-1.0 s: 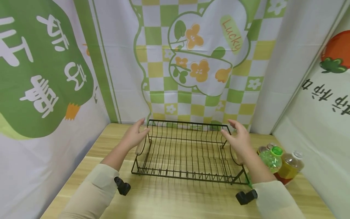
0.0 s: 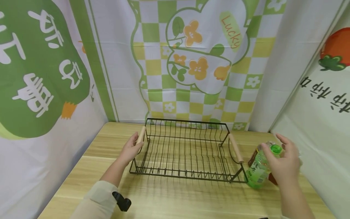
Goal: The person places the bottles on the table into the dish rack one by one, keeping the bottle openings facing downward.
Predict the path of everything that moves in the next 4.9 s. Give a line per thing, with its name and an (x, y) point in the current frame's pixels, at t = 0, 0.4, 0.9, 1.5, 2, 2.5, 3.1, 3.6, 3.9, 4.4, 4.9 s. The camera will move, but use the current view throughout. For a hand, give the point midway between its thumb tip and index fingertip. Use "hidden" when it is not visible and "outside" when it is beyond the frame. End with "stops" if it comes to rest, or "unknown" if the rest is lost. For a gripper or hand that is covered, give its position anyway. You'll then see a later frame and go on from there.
green plastic bottle: (261, 167) (261, 167) (262, 166) (262, 166) (260, 157) (251, 145) (232, 131) (220, 130) (211, 131) (203, 139) (199, 143)
right hand: (271, 138) (277, 149) (272, 155) (271, 155) (265, 146) (252, 131) (231, 124) (217, 125) (209, 128) (197, 135) (191, 142)

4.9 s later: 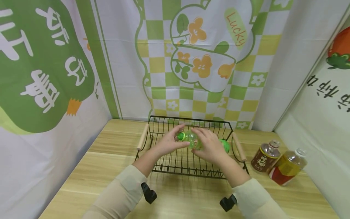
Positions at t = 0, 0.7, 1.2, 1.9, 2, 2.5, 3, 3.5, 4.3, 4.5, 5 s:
green plastic bottle: (202, 141) (200, 142) (196, 136) (190, 125) (191, 124) (196, 124) (195, 122) (192, 121) (180, 120) (177, 120) (173, 123)
left hand: (190, 132) (192, 136) (186, 133) (178, 127) (179, 127) (183, 131) (186, 132) (179, 131) (147, 130) stops
right hand: (194, 140) (191, 140) (194, 136) (199, 134) (198, 134) (199, 130) (198, 127) (194, 127) (183, 124) (180, 123) (177, 126)

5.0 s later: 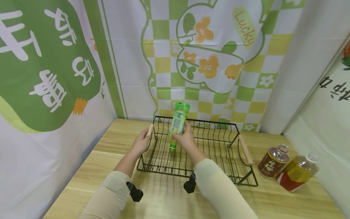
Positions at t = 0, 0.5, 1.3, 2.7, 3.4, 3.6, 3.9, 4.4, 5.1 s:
right hand: (182, 127) (179, 128) (179, 128) (187, 128) (215, 133) (223, 134) (236, 135) (262, 143) (307, 157)

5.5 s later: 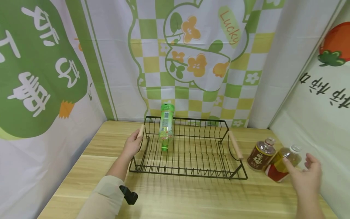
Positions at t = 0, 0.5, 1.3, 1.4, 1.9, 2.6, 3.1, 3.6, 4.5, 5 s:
bottle with red and yellow label: (283, 164) (283, 164) (284, 163) (284, 163) (285, 163) (288, 156) (288, 152) (276, 145) (247, 134) (232, 132)
right hand: (298, 154) (294, 156) (291, 155) unknown

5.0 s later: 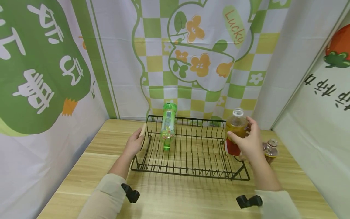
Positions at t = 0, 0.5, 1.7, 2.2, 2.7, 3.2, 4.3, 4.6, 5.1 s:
bottle with red and yellow label: (236, 133) (222, 136) (203, 139) (197, 141) (197, 144) (197, 145) (188, 131) (187, 130) (189, 129)
right hand: (240, 123) (225, 127) (202, 135) (196, 139) (193, 142) (192, 143) (198, 137) stops

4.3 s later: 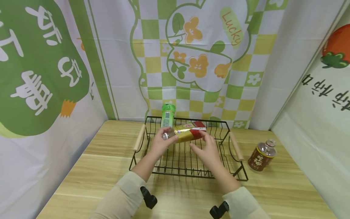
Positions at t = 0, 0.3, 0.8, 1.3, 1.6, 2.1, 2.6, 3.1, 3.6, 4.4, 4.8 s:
bottle with red and yellow label: (186, 132) (185, 131) (188, 129) (189, 129) (190, 129) (190, 128) (190, 125) (190, 125) (188, 127) stops
left hand: (177, 131) (176, 129) (179, 131) (183, 135) (184, 137) (183, 136) (157, 127) (145, 131) stops
right hand: (197, 137) (194, 141) (195, 138) (195, 134) (195, 133) (195, 130) (196, 127) (195, 125) (194, 127) stops

